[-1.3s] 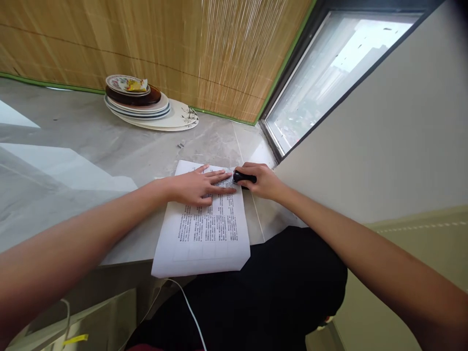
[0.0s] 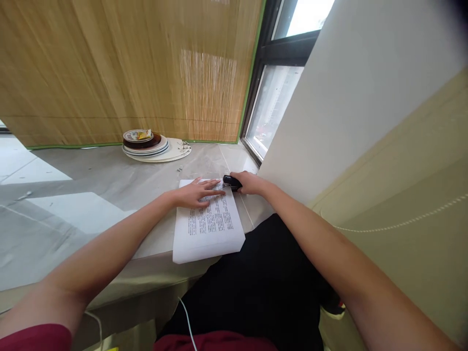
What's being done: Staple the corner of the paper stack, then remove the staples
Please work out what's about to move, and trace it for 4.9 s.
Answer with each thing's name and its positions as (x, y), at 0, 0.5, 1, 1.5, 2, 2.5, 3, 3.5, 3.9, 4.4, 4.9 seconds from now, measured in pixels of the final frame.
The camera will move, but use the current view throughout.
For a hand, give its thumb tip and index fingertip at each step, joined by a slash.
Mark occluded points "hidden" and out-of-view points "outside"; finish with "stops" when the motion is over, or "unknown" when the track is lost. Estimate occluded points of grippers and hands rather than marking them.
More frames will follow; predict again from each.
black stapler: (233, 182) (223, 178) (209, 190) (212, 188) (210, 187) (211, 187) (209, 187) (209, 187) (209, 186) (208, 172) (207, 176)
left hand: (210, 203)/(224, 195) (205, 184)/(211, 181) (196, 182)/(204, 177) (198, 183)/(205, 184) (194, 181)/(201, 181) (199, 184)/(201, 183) (193, 183)/(201, 182) (198, 183)/(201, 182) (198, 183)/(200, 181) (188, 160)/(194, 160) (200, 172)/(202, 172)
right hand: (237, 191)/(231, 181) (228, 185)/(227, 178) (222, 199)/(219, 193) (232, 191)/(220, 187) (230, 188)/(223, 185) (226, 186)/(227, 186) (231, 177)/(228, 175) (224, 187)/(226, 184) (219, 185)/(220, 181) (216, 175)/(210, 173) (213, 174)/(207, 178)

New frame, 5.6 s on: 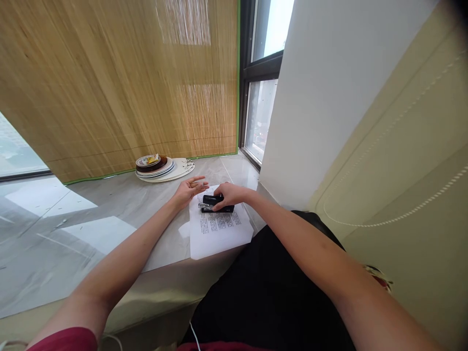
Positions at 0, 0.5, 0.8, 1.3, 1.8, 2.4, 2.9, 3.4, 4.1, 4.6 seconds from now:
black stapler: (216, 204) (217, 203) (217, 203) (217, 203) (217, 203) (217, 203) (219, 194) (223, 191) stops
left hand: (204, 184)/(205, 178) (205, 189)/(208, 177) (201, 181)/(203, 175) (184, 191)/(189, 190) (193, 182)/(194, 185) (199, 178)/(199, 179) (202, 181)/(201, 182) (213, 194)/(212, 195) stops
right hand: (216, 208)/(218, 202) (204, 189)/(202, 190) (209, 182)/(210, 184) (244, 184)/(241, 180) (222, 185)/(219, 186) (216, 211)/(212, 202) (218, 200)/(218, 194) (220, 196)/(222, 191) stops

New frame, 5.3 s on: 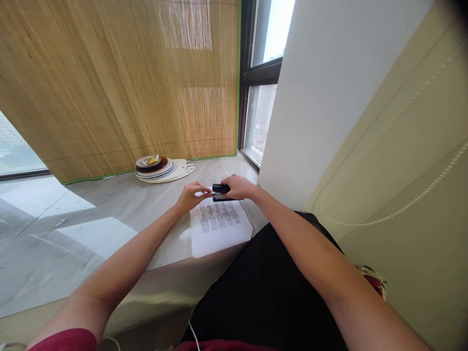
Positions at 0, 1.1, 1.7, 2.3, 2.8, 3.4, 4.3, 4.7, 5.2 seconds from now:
black stapler: (224, 192) (224, 193) (229, 190) (227, 191) (247, 190) (239, 192) (238, 193) (235, 194) (234, 195)
printed paper stack: (219, 221) (219, 221) (219, 221) (219, 221) (210, 225) (201, 234) (205, 236) stops
left hand: (213, 194)/(211, 192) (214, 199)/(214, 198) (213, 198)/(214, 196) (215, 197)/(214, 191) (218, 209)/(220, 204) (219, 216)/(228, 203) stops
right hand: (222, 198)/(223, 193) (221, 199)/(224, 193) (227, 196)/(229, 192) (225, 197)/(225, 192) (247, 195)/(244, 190) (234, 194)/(230, 192) (233, 194)/(226, 193) (229, 196)/(222, 195) (228, 197)/(222, 197)

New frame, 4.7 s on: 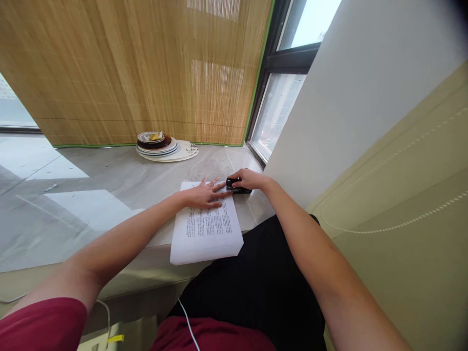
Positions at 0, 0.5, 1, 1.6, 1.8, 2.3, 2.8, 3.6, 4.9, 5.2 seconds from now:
black stapler: (238, 185) (237, 186) (236, 186) (232, 186) (240, 179) (208, 191) (234, 190) (225, 193) (202, 195) (202, 195)
printed paper stack: (207, 222) (207, 222) (207, 222) (207, 222) (207, 222) (207, 222) (207, 222) (207, 222) (201, 216) (218, 214)
left hand: (221, 206)/(232, 195) (221, 206)/(232, 195) (221, 206)/(232, 195) (222, 206)/(231, 195) (222, 204)/(230, 194) (191, 167)/(196, 166) (188, 164)/(192, 163) (208, 189)/(213, 184) (163, 143)/(164, 159) (202, 168)/(199, 175)
right hand: (233, 186)/(226, 184) (232, 186)/(225, 186) (231, 187)/(224, 187) (232, 191)/(226, 184) (242, 181)/(239, 175) (208, 196)/(206, 189) (235, 171)/(234, 173) (214, 200)/(218, 189) (199, 181)/(198, 173) (215, 178)/(215, 172)

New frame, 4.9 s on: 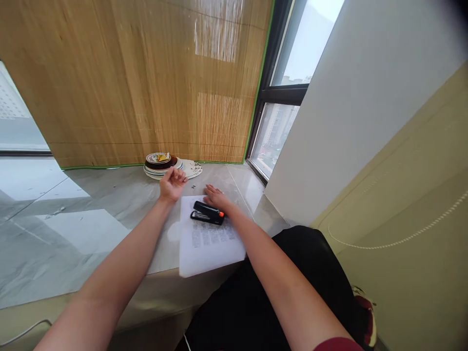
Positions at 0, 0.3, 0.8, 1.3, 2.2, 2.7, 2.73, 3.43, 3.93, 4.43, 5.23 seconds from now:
black stapler: (208, 214) (208, 214) (220, 210) (221, 210) (220, 210) (220, 209) (220, 209) (219, 202) (222, 189) (224, 184) (224, 208)
printed paper stack: (209, 236) (225, 233) stops
left hand: (174, 165)/(174, 179) (209, 187)/(206, 194) (207, 203)/(209, 204) (211, 200)/(209, 202) (209, 188)/(210, 197) (209, 191)/(209, 198) (209, 191)/(209, 198) (205, 179)/(208, 181) (203, 176)/(210, 187) (204, 180)/(207, 182) (217, 189)/(214, 183)
right hand: (204, 199)/(203, 191) (220, 196)/(219, 190) (224, 223)/(223, 212) (240, 210)/(229, 209) (239, 209)/(233, 205) (238, 210)/(233, 205) (238, 210)/(233, 204) (225, 206)/(221, 199) (229, 190)/(223, 193) (233, 188)/(227, 186) (225, 212)/(225, 206)

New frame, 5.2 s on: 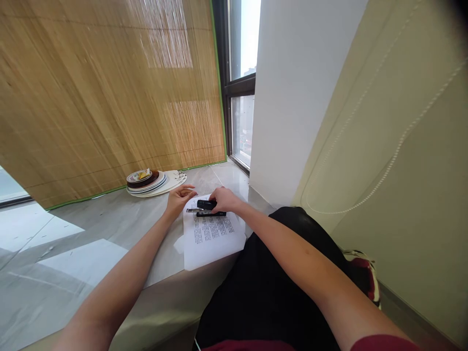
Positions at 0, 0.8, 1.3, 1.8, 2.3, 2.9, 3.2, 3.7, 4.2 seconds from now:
black stapler: (210, 209) (209, 209) (209, 209) (209, 209) (209, 209) (208, 208) (213, 196) stops
left hand: (197, 192)/(194, 188) (198, 195)/(194, 194) (193, 189)/(191, 192) (182, 204)/(186, 200) (179, 197)/(185, 195) (194, 192)/(191, 190) (196, 193)/(191, 186) (201, 198)/(198, 191) (202, 200)/(201, 195)
right hand: (211, 213)/(210, 206) (204, 200)/(197, 197) (206, 197)/(196, 196) (227, 190)/(224, 190) (215, 188)/(212, 188) (208, 216)/(205, 207) (214, 202)/(212, 197) stops

